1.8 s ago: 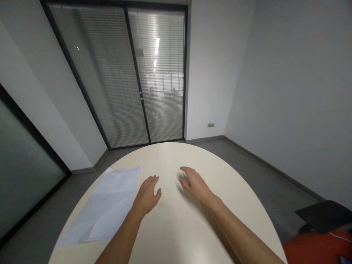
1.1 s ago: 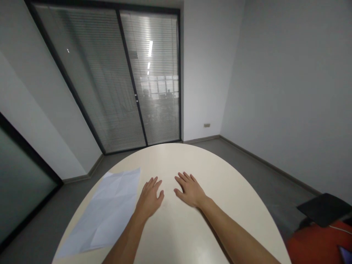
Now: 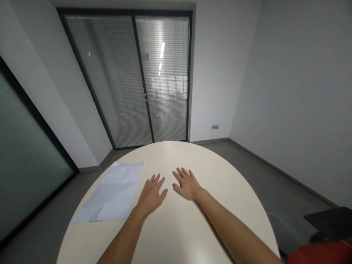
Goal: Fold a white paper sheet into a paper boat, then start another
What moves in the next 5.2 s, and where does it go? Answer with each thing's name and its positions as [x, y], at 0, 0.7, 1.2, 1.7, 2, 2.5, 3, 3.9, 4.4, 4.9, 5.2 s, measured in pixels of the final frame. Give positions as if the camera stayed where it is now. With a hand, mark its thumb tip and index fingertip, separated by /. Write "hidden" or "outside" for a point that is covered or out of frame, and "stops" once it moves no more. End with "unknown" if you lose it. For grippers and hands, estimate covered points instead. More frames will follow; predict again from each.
white paper sheet: [113, 191] [113, 191] [113, 191] [112, 191] [112, 191] [112, 190] [133, 174] [176, 204] [178, 196] [181, 201] [181, 200]

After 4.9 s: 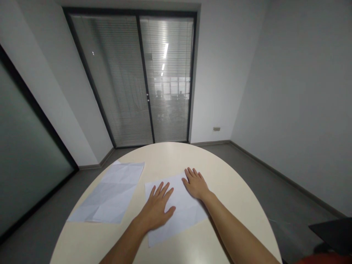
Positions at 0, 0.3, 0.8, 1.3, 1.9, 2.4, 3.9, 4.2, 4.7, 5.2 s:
white paper sheet: [179, 205] [179, 204] [173, 198] [176, 199] [174, 198] [174, 199] [167, 195] [167, 193] stops
left hand: [172, 208]/[173, 190] [173, 204]/[172, 188] [167, 195]/[165, 184] [170, 202]/[172, 188] [166, 197]/[168, 187] [167, 198]/[169, 186] [162, 192]/[162, 181] [152, 186]/[147, 180] [164, 194]/[163, 181] [166, 194]/[165, 183]
right hand: [183, 179]/[186, 170] [182, 179]/[185, 168] [178, 185]/[181, 173] [189, 176]/[196, 168] [173, 191]/[176, 177] [173, 193]/[176, 177] [171, 198]/[167, 184] [172, 197]/[168, 183] [172, 198]/[169, 183] [175, 191]/[172, 180]

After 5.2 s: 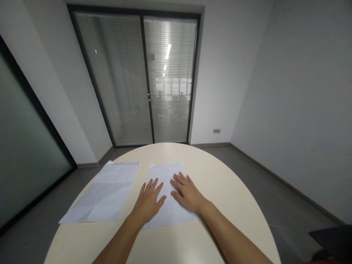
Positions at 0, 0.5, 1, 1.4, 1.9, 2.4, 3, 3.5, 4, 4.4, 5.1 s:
white paper sheet: [168, 194] [170, 185] [166, 181] [167, 181] [167, 180] [178, 205] [179, 201] [184, 210] [184, 211] [176, 195] [166, 182]
left hand: [164, 196]/[163, 184] [171, 214]/[171, 192] [170, 204]/[166, 186] [168, 207]/[168, 188] [169, 206]/[167, 187] [166, 213]/[173, 204] [169, 217]/[176, 198] [170, 222]/[179, 209] [169, 218]/[178, 211] [166, 202]/[174, 194] [164, 198]/[166, 187]
right hand: [173, 192]/[171, 181] [174, 192]/[173, 180] [174, 200]/[171, 184] [173, 209]/[171, 184] [172, 211]/[170, 185] [174, 191]/[169, 186] [185, 179]/[190, 171] [179, 184]/[177, 175] [183, 179]/[182, 172] [175, 185]/[172, 177] [170, 216]/[165, 192]

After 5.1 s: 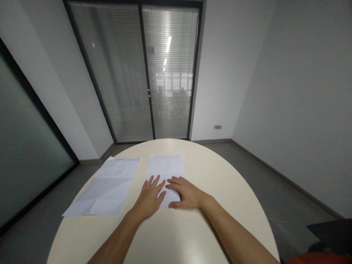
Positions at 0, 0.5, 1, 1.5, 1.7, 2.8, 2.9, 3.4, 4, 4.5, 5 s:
white paper sheet: [166, 177] [166, 175] [167, 176] [167, 175] [168, 176] [167, 173] [168, 173] [169, 172] [170, 171] [170, 170] [170, 174]
left hand: [164, 192]/[166, 181] [167, 204]/[169, 184] [167, 201]/[170, 186] [168, 201]/[170, 187] [163, 202]/[166, 185] [148, 178]/[149, 178] [148, 177]/[148, 177] [150, 179]/[148, 173] [153, 179]/[152, 179] [154, 178]/[153, 183] [151, 180]/[151, 183]
right hand: [170, 210]/[165, 186] [173, 209]/[168, 182] [174, 207]/[166, 184] [175, 202]/[169, 188] [176, 200]/[171, 190] [188, 176]/[191, 181] [188, 176]/[192, 181] [188, 173]/[192, 179] [190, 172]/[189, 171] [190, 170]/[190, 164] [189, 172]/[189, 165]

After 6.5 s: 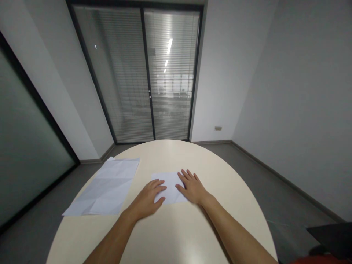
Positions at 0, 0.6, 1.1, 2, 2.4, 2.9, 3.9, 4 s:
white paper sheet: [171, 188] [170, 186] [167, 183] [169, 183] [167, 181] stops
right hand: [176, 185]/[179, 173] [173, 190]/[174, 177] [174, 193]/[170, 181] [173, 201]/[174, 177] [173, 200]/[169, 183] [173, 194]/[169, 186] [177, 190]/[174, 188] [177, 187]/[174, 188]

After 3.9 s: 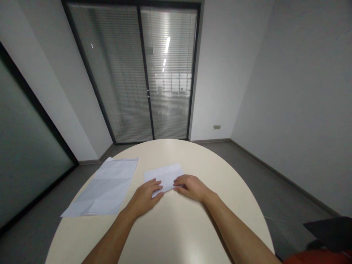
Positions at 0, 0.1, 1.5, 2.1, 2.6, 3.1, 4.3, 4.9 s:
white paper sheet: [164, 178] [164, 178] [169, 188] [170, 192] [170, 190] [166, 187] stops
left hand: [162, 193]/[163, 188] [161, 193]/[163, 188] [151, 178]/[148, 173] [155, 184]/[158, 183] [165, 196]/[171, 185] [162, 189]/[163, 178] [158, 186]/[159, 178] [161, 189]/[162, 179]
right hand: [176, 188]/[173, 187] [176, 185]/[174, 187] [185, 169]/[184, 165] [175, 189]/[173, 179] [174, 188]/[169, 180] [170, 196]/[166, 181] [170, 193]/[170, 177] [170, 193]/[169, 177]

